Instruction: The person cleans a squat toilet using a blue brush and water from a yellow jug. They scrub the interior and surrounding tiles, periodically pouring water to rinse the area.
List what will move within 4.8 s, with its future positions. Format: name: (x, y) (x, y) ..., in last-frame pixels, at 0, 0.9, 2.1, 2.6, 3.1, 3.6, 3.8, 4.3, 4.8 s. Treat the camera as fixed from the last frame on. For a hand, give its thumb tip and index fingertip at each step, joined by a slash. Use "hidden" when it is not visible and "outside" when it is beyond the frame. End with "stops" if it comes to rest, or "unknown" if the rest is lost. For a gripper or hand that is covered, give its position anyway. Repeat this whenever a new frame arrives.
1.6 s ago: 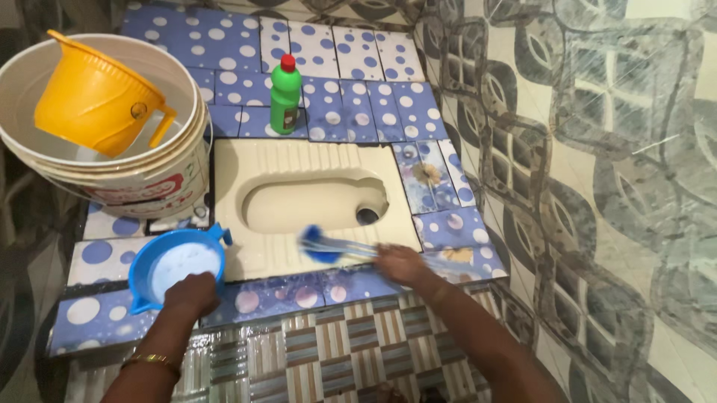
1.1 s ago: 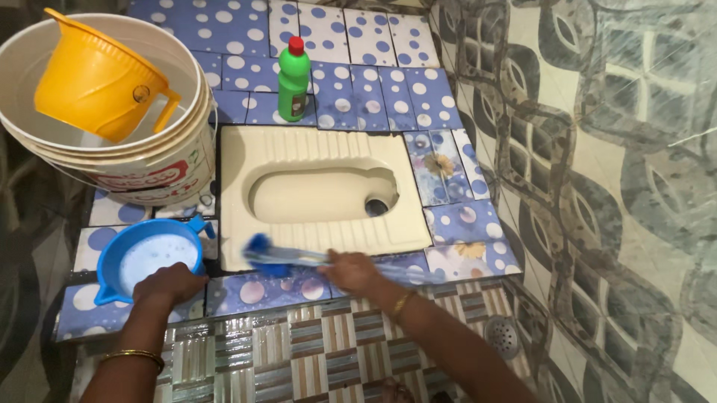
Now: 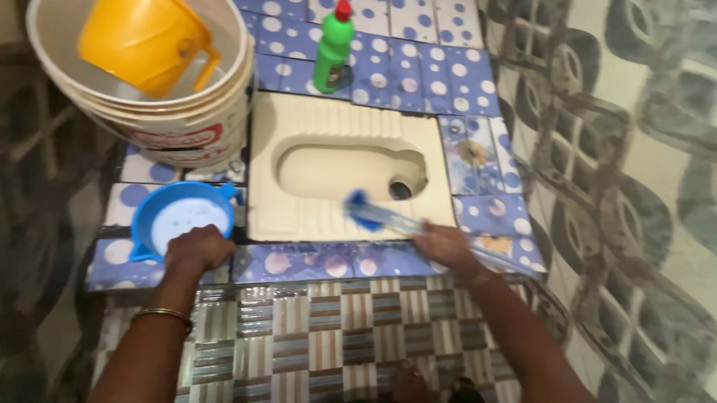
blue toilet brush: (403, 225) (430, 228) (310, 240) (435, 227) (336, 242) (412, 213) (371, 216) (448, 237) (339, 237)
left hand: (227, 249)/(216, 244) (218, 253)/(208, 248) (222, 254)/(209, 252) (222, 252)/(212, 251) (224, 249)/(208, 247) (179, 207)/(190, 211) (206, 196)/(215, 198) (241, 200)/(231, 200) (217, 240)/(210, 185)
right hand: (416, 242)/(414, 236) (437, 239)/(448, 228) (333, 244)/(333, 241) (456, 257)/(460, 251) (355, 251)/(358, 254) (430, 244)/(436, 238) (386, 235)/(394, 227) (458, 242)/(456, 238) (362, 241)/(365, 240)

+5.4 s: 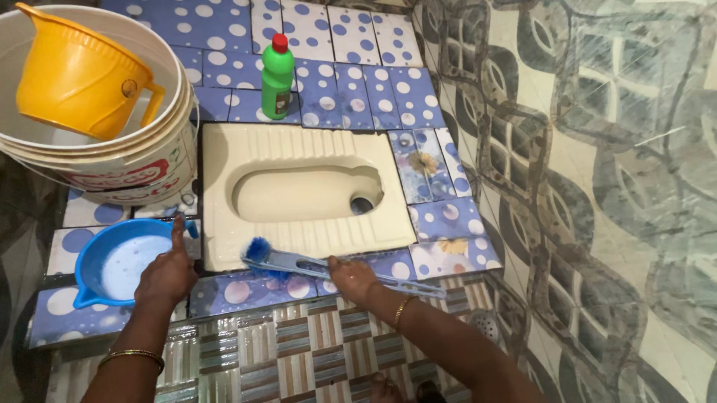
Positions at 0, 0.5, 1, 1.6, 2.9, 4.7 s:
blue toilet brush: (311, 266) (379, 244) (384, 249) (281, 272) (306, 292) (369, 248)
left hand: (188, 272)/(173, 217) (185, 272)/(173, 215) (185, 268)/(172, 213) (179, 278)/(167, 220) (180, 272)/(167, 218) (200, 252)/(164, 219)
right hand: (342, 275)/(339, 271) (400, 274)/(383, 257) (406, 278)/(401, 258) (307, 287)/(310, 280) (324, 294)/(325, 285) (387, 266)/(388, 267)

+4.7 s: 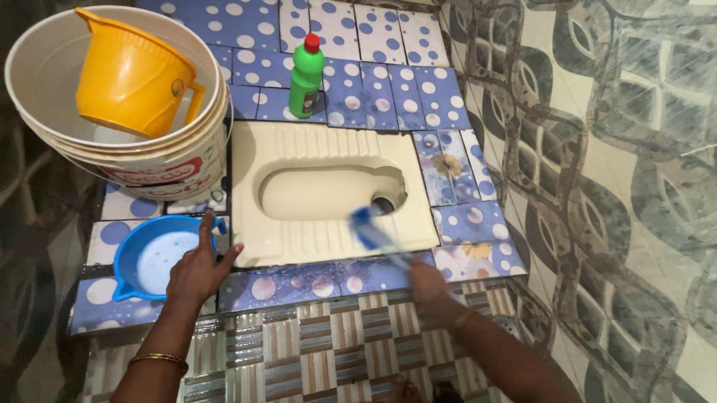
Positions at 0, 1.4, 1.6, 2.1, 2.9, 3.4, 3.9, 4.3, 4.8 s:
blue toilet brush: (392, 251) (268, 175) (266, 212) (269, 174) (271, 221) (271, 228) (299, 179) (321, 172) (366, 163)
white plastic bucket: (129, 107) (129, 107) (129, 107) (129, 107) (131, 102) (127, 81) (122, 92) (131, 98) (131, 98)
left hand: (231, 249)/(199, 216) (217, 259)/(213, 254) (219, 260)/(216, 254) (225, 264)/(218, 256) (197, 143)/(186, 120) (197, 121)/(188, 104) (195, 136)/(184, 114) (209, 146)/(204, 103) (296, 118)/(284, 78)
right hand: (411, 270)/(410, 271) (287, 210)/(288, 187) (288, 253)/(285, 225) (286, 208)/(289, 185) (293, 267)/(293, 233) (276, 265)/(284, 225) (325, 221)/(314, 197) (331, 212)/(329, 190) (393, 199)/(385, 174)

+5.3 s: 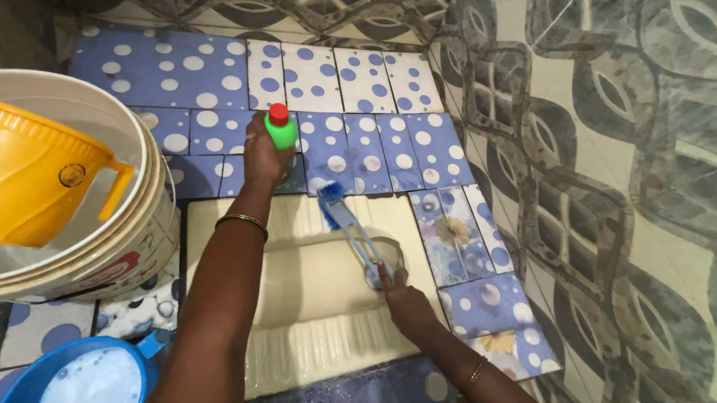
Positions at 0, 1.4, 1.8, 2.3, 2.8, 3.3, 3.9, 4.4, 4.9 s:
blue toilet brush: (361, 244) (378, 250) (496, 220) (491, 224) (543, 213) (574, 171) (540, 204) (471, 203) (441, 208)
green bottle with red cap: (281, 141) (215, 137) (282, 136) (350, 140) (414, 162) (521, 199) (367, 159) (256, 129) (255, 160)
left hand: (294, 148)/(265, 112) (241, 139)/(190, 92) (292, 138)/(266, 99) (350, 147)/(335, 105) (411, 176)/(396, 133) (513, 212)/(511, 170) (350, 142)/(352, 142) (262, 140)/(231, 95) (266, 175)/(236, 130)
right hand: (400, 302)/(384, 262) (426, 313)/(406, 269) (530, 283)/(516, 241) (529, 285)/(512, 241) (564, 267)/(558, 226) (598, 256)/(599, 207) (560, 269)/(562, 230) (509, 266)/(495, 220) (481, 274)/(465, 227)

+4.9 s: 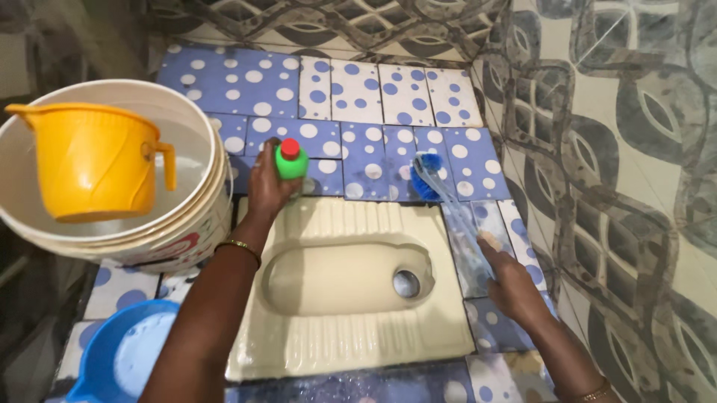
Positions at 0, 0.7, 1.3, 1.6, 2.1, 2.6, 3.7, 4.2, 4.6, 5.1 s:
blue toilet brush: (459, 218) (423, 275) (322, 312) (334, 310) (362, 326) (393, 324) (381, 337) (312, 308) (432, 266) (370, 271)
blue plastic mug: (132, 351) (132, 351) (132, 351) (132, 351) (188, 351) (199, 355) (166, 378) (166, 378) (167, 380) (272, 295)
green bottle with red cap: (291, 166) (66, 340) (34, 356) (55, 363) (41, 373) stops
left hand: (300, 180)/(278, 140) (121, 339)/(38, 272) (78, 340)/outside (95, 359)/(34, 324) (194, 400)/(199, 393) outside (191, 327)/(190, 325) (269, 221)/(261, 220) (220, 399)/(206, 350) (294, 306)/(301, 301)
right hand: (496, 283)/(482, 237) (462, 344)/(445, 293) (326, 337)/(327, 330) (338, 331)/(341, 327) (357, 335)/(359, 337) (381, 352)/(384, 343) (372, 360)/(376, 351) (308, 335)/(311, 309) (414, 295)/(422, 282) (369, 306)/(377, 275)

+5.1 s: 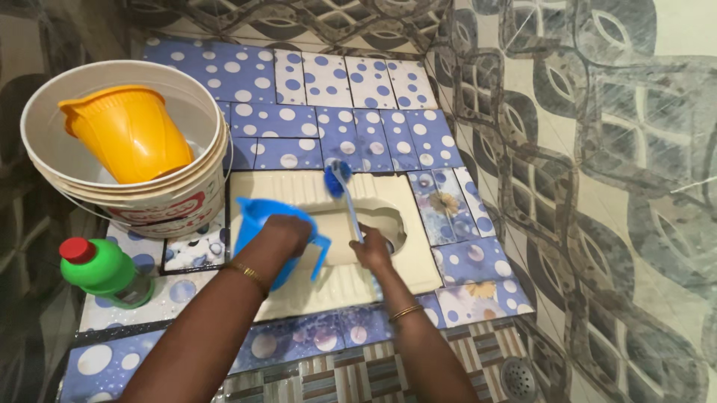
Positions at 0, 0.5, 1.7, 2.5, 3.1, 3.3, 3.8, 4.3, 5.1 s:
blue toilet brush: (352, 218) (391, 213) (354, 213) (285, 234) (350, 214) (269, 233) (371, 225) (382, 220) (405, 219)
blue plastic mug: (272, 237) (221, 260) (175, 306) (177, 307) (176, 302) (173, 307) (176, 304) (178, 300) (187, 299)
left hand: (292, 246)/(296, 243) (224, 305)/(235, 292) (204, 347)/(194, 339) (206, 348)/(195, 343) (205, 342)/(194, 339) (200, 346)/(192, 342) (202, 342)/(195, 339) (203, 339)/(196, 337) (215, 331)/(213, 326)
right hand: (352, 245)/(357, 222) (387, 241)/(387, 229) (353, 245)/(356, 238) (313, 272)/(311, 252) (349, 247)/(354, 236) (301, 266)/(298, 248) (362, 252)/(369, 241) (378, 257)/(385, 237) (392, 250)/(401, 239)

